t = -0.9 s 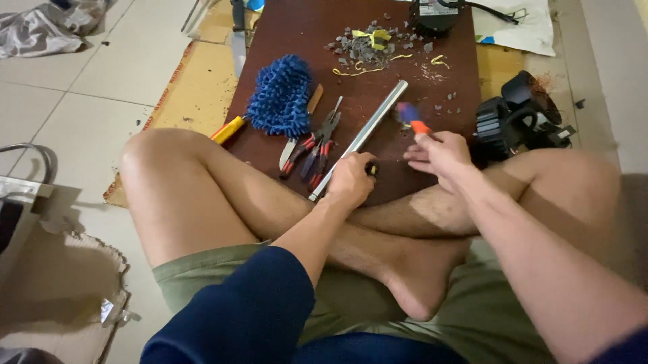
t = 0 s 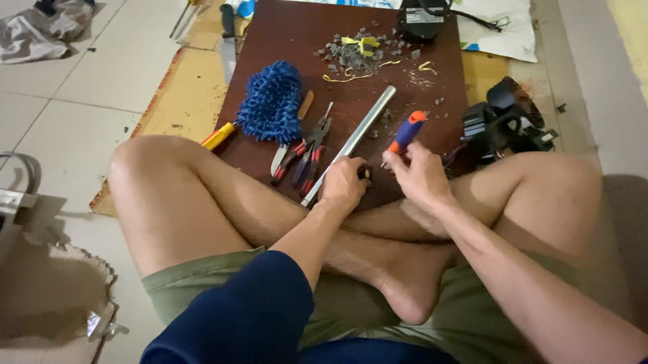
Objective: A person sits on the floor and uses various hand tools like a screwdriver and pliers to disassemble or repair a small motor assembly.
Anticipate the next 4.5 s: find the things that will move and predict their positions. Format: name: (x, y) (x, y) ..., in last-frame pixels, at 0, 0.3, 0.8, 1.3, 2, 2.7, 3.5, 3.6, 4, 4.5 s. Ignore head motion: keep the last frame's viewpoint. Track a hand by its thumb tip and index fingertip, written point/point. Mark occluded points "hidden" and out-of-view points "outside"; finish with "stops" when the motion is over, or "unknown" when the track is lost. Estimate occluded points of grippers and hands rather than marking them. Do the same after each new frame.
blue and orange screwdriver: (403, 139) (393, 143) (380, 150) (379, 149) (385, 150) (383, 156) (394, 145) (398, 141) stops
silver metal tube: (351, 145) (351, 145) (351, 145) (350, 137) (393, 125) (383, 124) (361, 127) (352, 134) (358, 137) (358, 137)
left hand: (368, 181)/(366, 165) (367, 179)/(366, 165) (364, 179)/(366, 165) (333, 161)/(329, 161) (365, 181)/(344, 204) (358, 192)/(337, 209) (352, 159)/(337, 174) (349, 155)/(335, 163) (374, 179)/(368, 153) (372, 179)/(372, 173)
right hand: (386, 153)/(393, 152) (379, 161)/(385, 158) (371, 167)/(382, 163) (372, 167)/(383, 166) (368, 169)/(389, 179) (372, 170)/(389, 177) (379, 160)/(389, 157) (384, 156)/(393, 156) (387, 158)/(392, 163) (383, 159)/(383, 168)

